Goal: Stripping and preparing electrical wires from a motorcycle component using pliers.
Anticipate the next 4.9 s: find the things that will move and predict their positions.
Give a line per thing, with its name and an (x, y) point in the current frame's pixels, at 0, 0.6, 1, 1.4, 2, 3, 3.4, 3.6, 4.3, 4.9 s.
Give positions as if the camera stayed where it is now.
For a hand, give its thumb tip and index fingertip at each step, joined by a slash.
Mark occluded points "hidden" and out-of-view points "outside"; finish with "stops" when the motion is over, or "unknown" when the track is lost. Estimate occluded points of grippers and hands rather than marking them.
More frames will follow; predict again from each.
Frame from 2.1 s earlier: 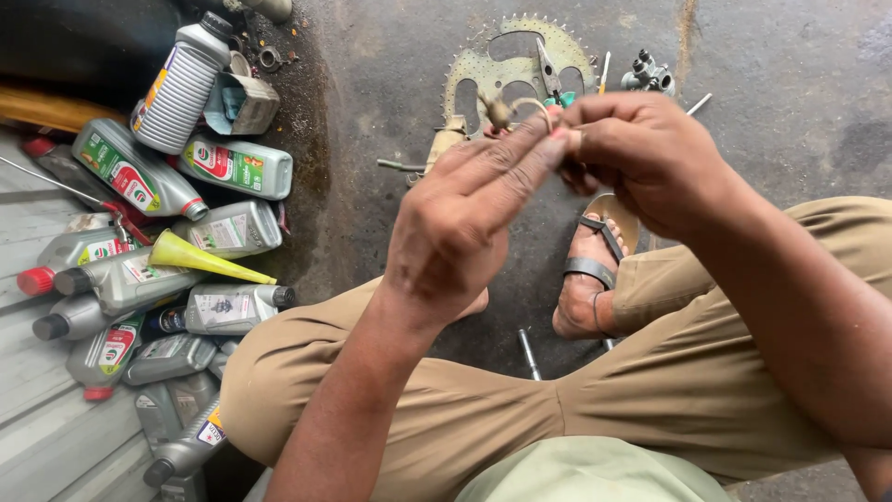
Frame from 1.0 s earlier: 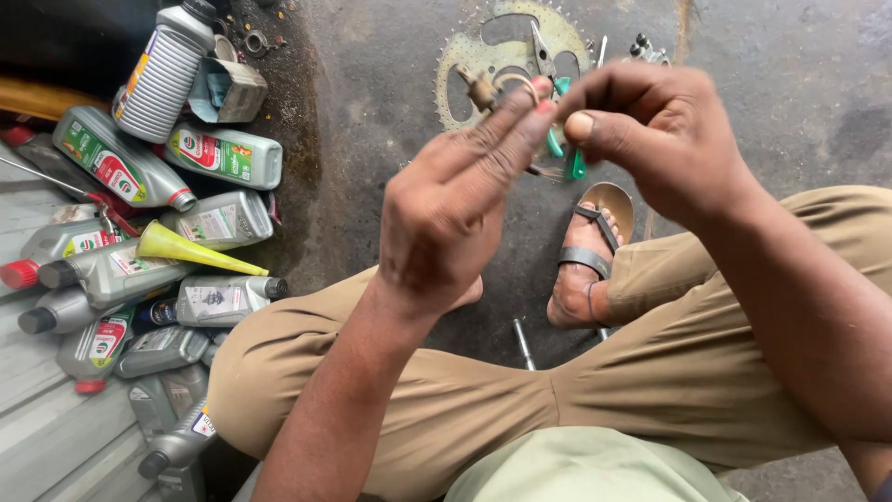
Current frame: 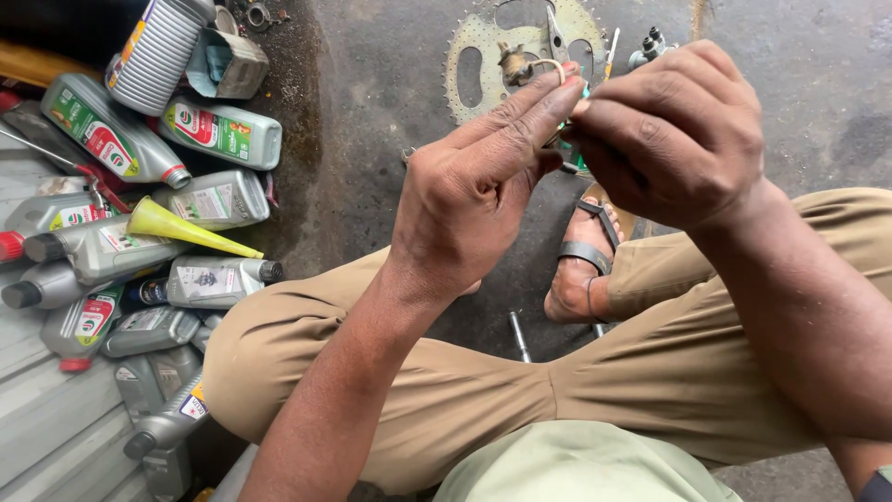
motorcycle wiring assembly with bulb sockets: (557, 105) (560, 176) (570, 170) (562, 174) (566, 159) (567, 163) (565, 124) (569, 115) (535, 122) (498, 160)
left hand: (544, 150)/(576, 94) (548, 173)/(459, 9) (553, 179)/(445, 25) (548, 181)/(464, 51) (564, 179)/(557, 149) (613, 212)/(576, 110) (563, 140)/(569, 137) (565, 126)/(570, 131) (528, 122)/(519, 120) (481, 107)/(539, 88)
right hand: (557, 130)/(580, 108) (623, 71)/(580, 99) (593, 97)/(548, 70) (584, 121)/(540, 65) (610, 94)/(580, 42) (644, 78)/(635, 47) (629, 66)/(632, 38) (649, 38)/(654, 6) (633, 62)/(648, 33) (576, 113)/(574, 95)

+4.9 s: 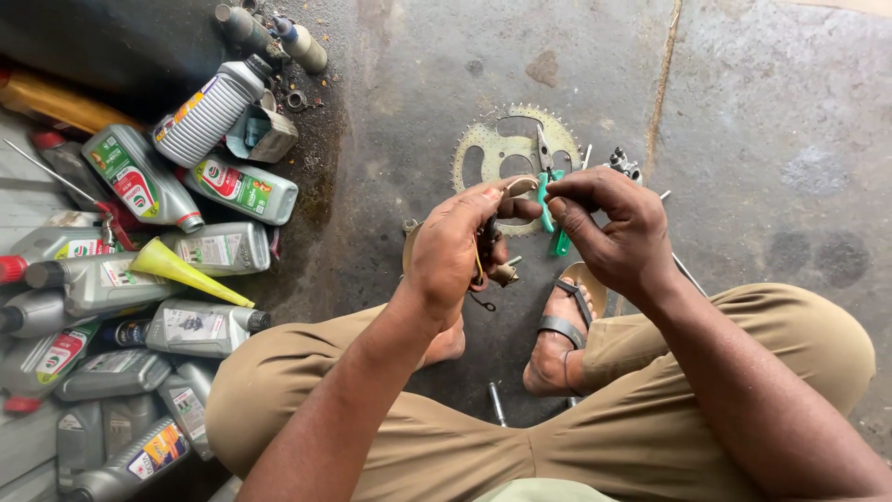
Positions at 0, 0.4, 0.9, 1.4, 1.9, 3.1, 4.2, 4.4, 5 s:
motorcycle wiring assembly with bulb sockets: (493, 234) (496, 234) (527, 198) (557, 204) (541, 204) (553, 216) (532, 242) (529, 247) (538, 266)
left hand: (486, 193)/(527, 185) (491, 199)/(513, 150) (509, 238)/(539, 157) (529, 236)/(578, 207) (518, 250)/(546, 169) (521, 238)/(574, 217) (534, 252)/(554, 180) (536, 253)/(557, 182) (528, 272)/(543, 212)
right hand: (554, 206)/(552, 193) (562, 201)/(555, 185) (552, 229)/(555, 204) (565, 207)/(569, 231) (545, 227)/(557, 207) (572, 222)/(560, 234) (544, 225)/(555, 204) (544, 220)/(554, 221) (584, 182)/(559, 155)

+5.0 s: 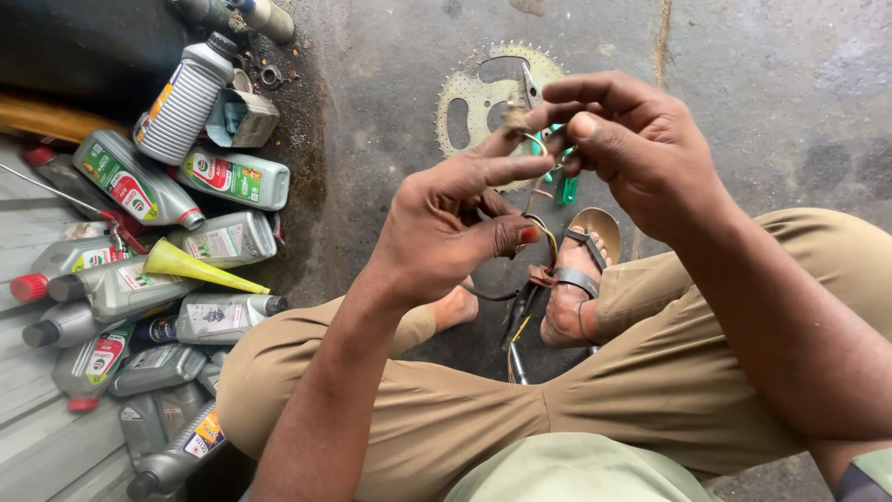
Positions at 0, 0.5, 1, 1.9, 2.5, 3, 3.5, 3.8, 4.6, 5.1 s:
motorcycle wiring assembly with bulb sockets: (538, 226) (512, 174) (553, 138) (552, 146) (549, 147) (546, 144) (544, 144) stops
left hand: (526, 235)/(534, 166) (508, 183)/(466, 95) (503, 188)/(478, 113) (522, 182)/(509, 151) (518, 180)/(518, 147) (513, 179)/(522, 135) (511, 175)/(507, 170) (515, 174)/(509, 170) (511, 172)/(509, 164) (511, 176)/(514, 157)
right hand: (582, 122)/(553, 94) (529, 206)/(506, 153) (542, 168)/(546, 108) (552, 163)/(540, 119) (547, 168)/(537, 121) (545, 164)/(533, 121) stops

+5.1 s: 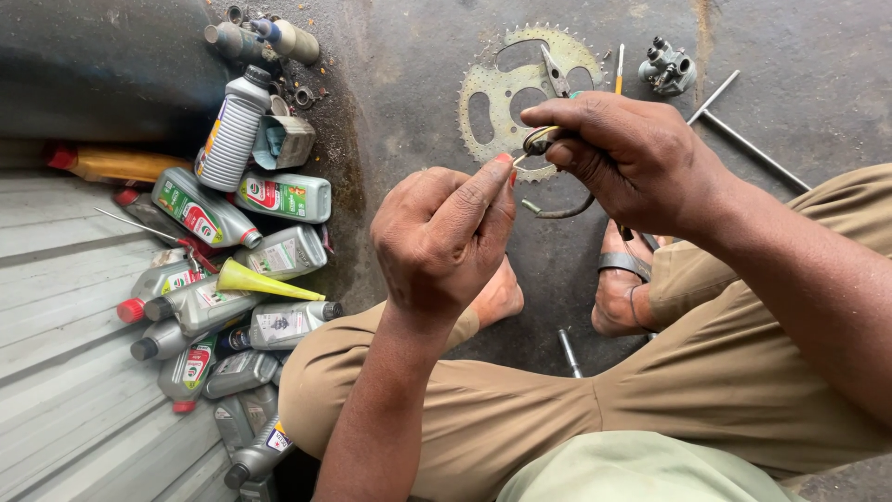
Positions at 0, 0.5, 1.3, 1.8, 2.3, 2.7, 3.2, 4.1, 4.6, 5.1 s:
motorcycle wiring assembly with bulb sockets: (539, 142) (540, 143) (542, 148) (554, 130) (554, 138) (545, 133) (499, 161) (519, 175) (396, 219) (432, 134)
left hand: (511, 178)/(506, 161) (512, 179)/(501, 157) (511, 181)/(508, 171) (512, 190)/(469, 118) (351, 149)/(377, 105) (521, 162)/(529, 115) (484, 149)/(502, 110) (513, 206)/(522, 185) (335, 163)/(374, 171) (434, 168)/(420, 127)
right hand: (548, 161)/(531, 117) (549, 160)/(532, 117) (549, 163)/(533, 121) (567, 144)/(548, 102) (560, 158)/(546, 122) (553, 162)/(550, 116) (524, 202)/(503, 156) (611, 138)/(594, 102) (528, 180)/(493, 179) (573, 142)/(560, 101)

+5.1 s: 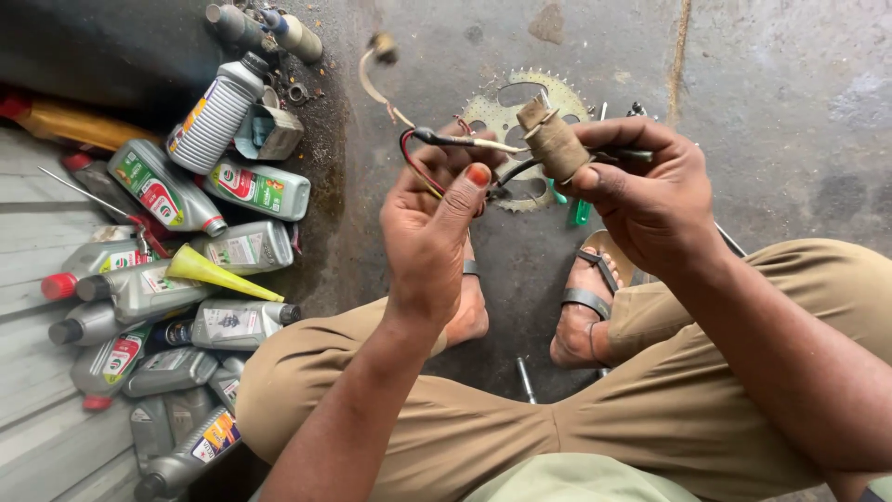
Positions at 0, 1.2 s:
left hand: (470, 171)/(459, 133) (486, 178)/(490, 162)
right hand: (589, 171)/(579, 135) (601, 185)/(555, 169)

